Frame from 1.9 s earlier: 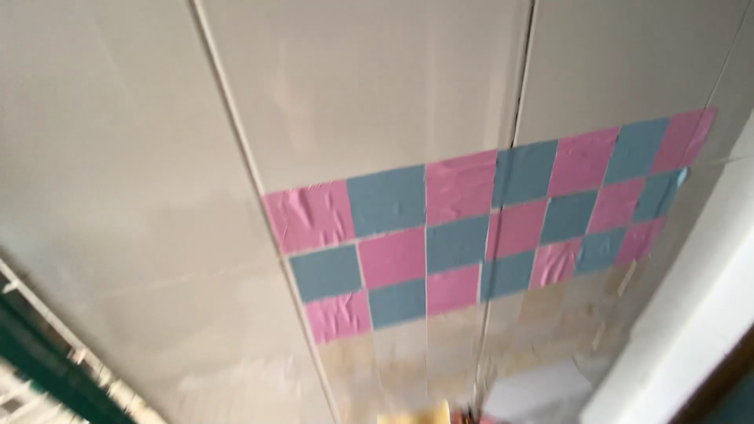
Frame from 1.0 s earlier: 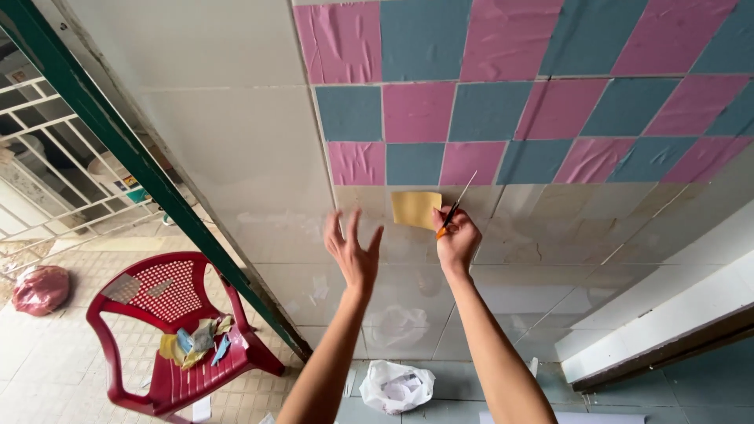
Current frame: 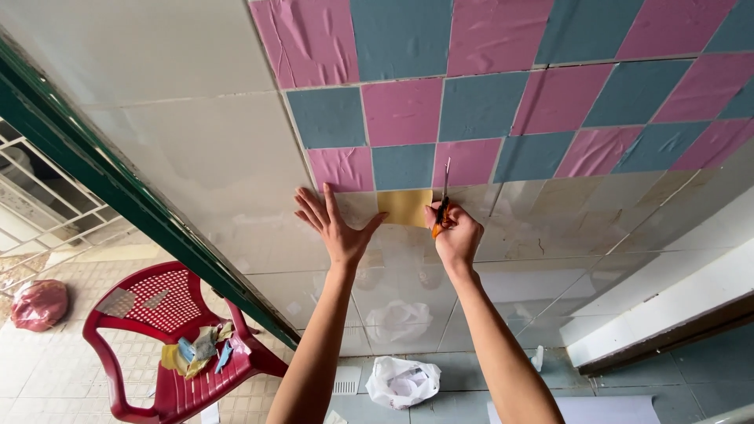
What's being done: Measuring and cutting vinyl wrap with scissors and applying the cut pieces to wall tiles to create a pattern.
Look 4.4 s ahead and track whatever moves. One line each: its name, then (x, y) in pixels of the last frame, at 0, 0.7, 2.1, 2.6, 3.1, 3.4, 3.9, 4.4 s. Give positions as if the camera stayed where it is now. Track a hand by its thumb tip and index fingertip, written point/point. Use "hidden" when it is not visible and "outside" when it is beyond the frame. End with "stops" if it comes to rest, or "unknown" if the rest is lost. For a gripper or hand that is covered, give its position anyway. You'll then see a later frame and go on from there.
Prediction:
yellow vinyl square: (404, 207) (408, 207) (402, 204) (369, 262) outside outside outside (429, 421)
orange and black scissors: (443, 206) (442, 206) hidden hidden outside (382, 422) outside outside
left hand: (387, 214)/(326, 183) (386, 216)/(387, 201) (391, 210)/(387, 187) (373, 273)/(372, 273) outside outside outside outside/(430, 411)

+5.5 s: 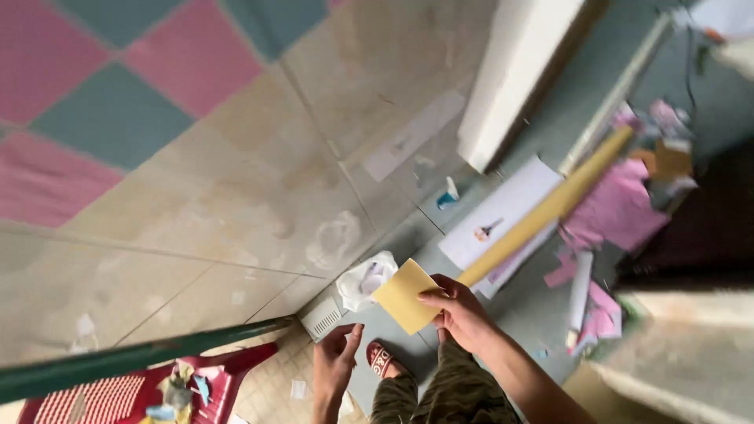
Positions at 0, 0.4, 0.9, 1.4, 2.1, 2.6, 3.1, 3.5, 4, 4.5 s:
yellow vinyl square: (409, 296) (284, 373) (272, 408) (276, 422) (272, 417) (279, 397) (298, 415) (295, 410) (286, 378) (270, 364)
white backing paper square: hidden hidden hidden hidden hidden hidden (312, 417) (318, 405) (350, 347) (359, 309)
left hand: (362, 331)/(367, 328) (265, 392)/(265, 364) outside/(233, 391) outside/(230, 373) (245, 422)/(231, 366) outside/(273, 411) outside/(297, 410) (282, 421)/(295, 414) (253, 407)/(271, 394) (227, 401)/(249, 386)
right hand: (425, 302)/(422, 289) (321, 361)/(316, 351) (332, 374)/(338, 380) (330, 417)/(322, 412) (323, 412)/(322, 410) outside/(297, 410) (319, 423)/(311, 415) (334, 404)/(330, 402) (387, 344)/(372, 340) (398, 301)/(377, 292)

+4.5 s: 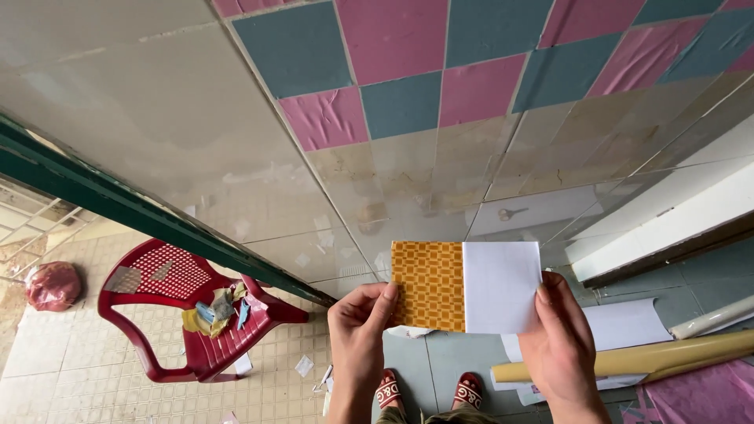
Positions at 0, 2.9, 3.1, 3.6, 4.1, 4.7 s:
yellow vinyl square: (428, 285) (442, 354) (439, 327) (446, 245) (435, 179) (429, 161)
left hand: (390, 291)/(400, 292) (413, 351)/(410, 349) (391, 321)/(390, 272) (430, 267)/(410, 231) (421, 182)/(398, 157) (416, 171)/(392, 153)
right hand: (540, 295)/(524, 281) (478, 356)/(476, 352) (466, 351)/(473, 312) (473, 262)/(483, 230) (459, 189)/(469, 168) (455, 164)/(464, 153)

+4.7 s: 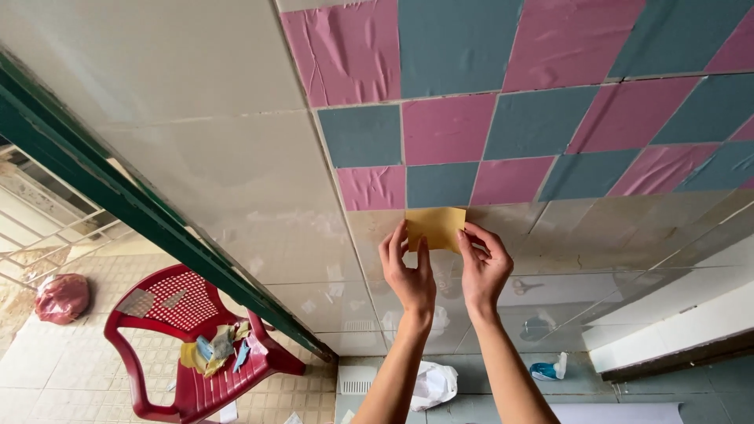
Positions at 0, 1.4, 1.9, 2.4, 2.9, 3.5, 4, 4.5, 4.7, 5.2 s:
left hand: (422, 236)/(402, 218) (420, 242)/(420, 221) (407, 249)/(394, 236) (414, 248)/(344, 239) (417, 226)/(337, 224) stops
right hand: (457, 234)/(466, 225) (457, 231)/(468, 229) (459, 231)/(469, 229) (457, 235)/(468, 232) (457, 234)/(468, 231) (456, 233)/(467, 229) (456, 231)/(466, 228) (454, 230)/(466, 228) (453, 228)/(467, 229) (460, 241)/(486, 232)

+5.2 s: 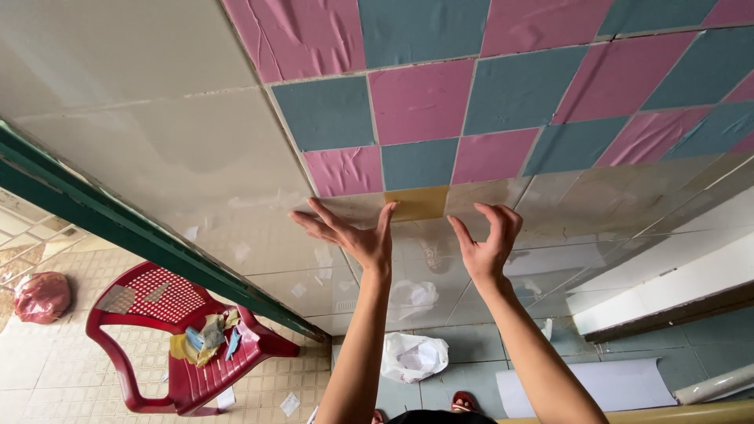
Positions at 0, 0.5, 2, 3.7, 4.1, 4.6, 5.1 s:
left hand: (400, 201)/(311, 200) (404, 202)/(315, 202) (425, 253)/(418, 217) (354, 244)/(290, 256) (310, 323)/(309, 311) (320, 329)/(295, 319) (379, 260)/(294, 251)
right hand: (447, 214)/(474, 203) (438, 214)/(478, 206) (435, 250)/(430, 221) unknown

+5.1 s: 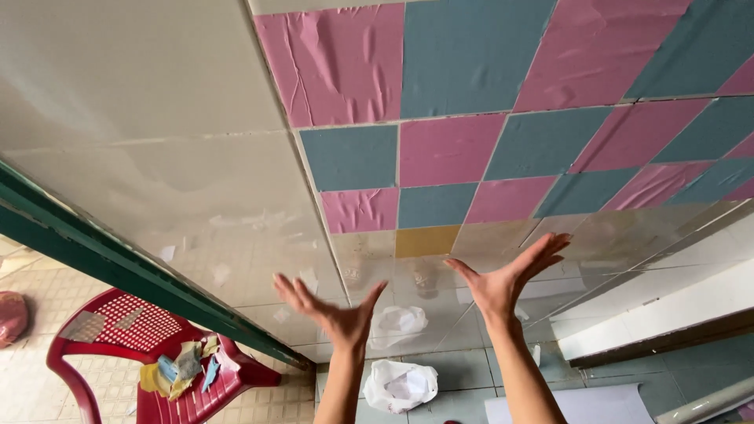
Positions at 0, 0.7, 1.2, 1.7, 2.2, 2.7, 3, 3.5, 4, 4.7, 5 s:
left hand: (386, 286)/(299, 278) (419, 247)/(324, 237) (419, 245)/(325, 232) (416, 250)/(322, 232) (394, 252)/(330, 243) (400, 261)/(400, 234) (400, 263)/(397, 237) (414, 268)/(409, 235) (415, 265)/(412, 230) stops
right hand: (448, 250)/(547, 229) (429, 280)/(469, 256) (419, 272)/(427, 239) (431, 271)/(444, 236) (432, 272)/(443, 234) (428, 269)/(431, 236) (431, 267)/(436, 234) (423, 282)/(428, 246) (430, 282)/(440, 245) stops

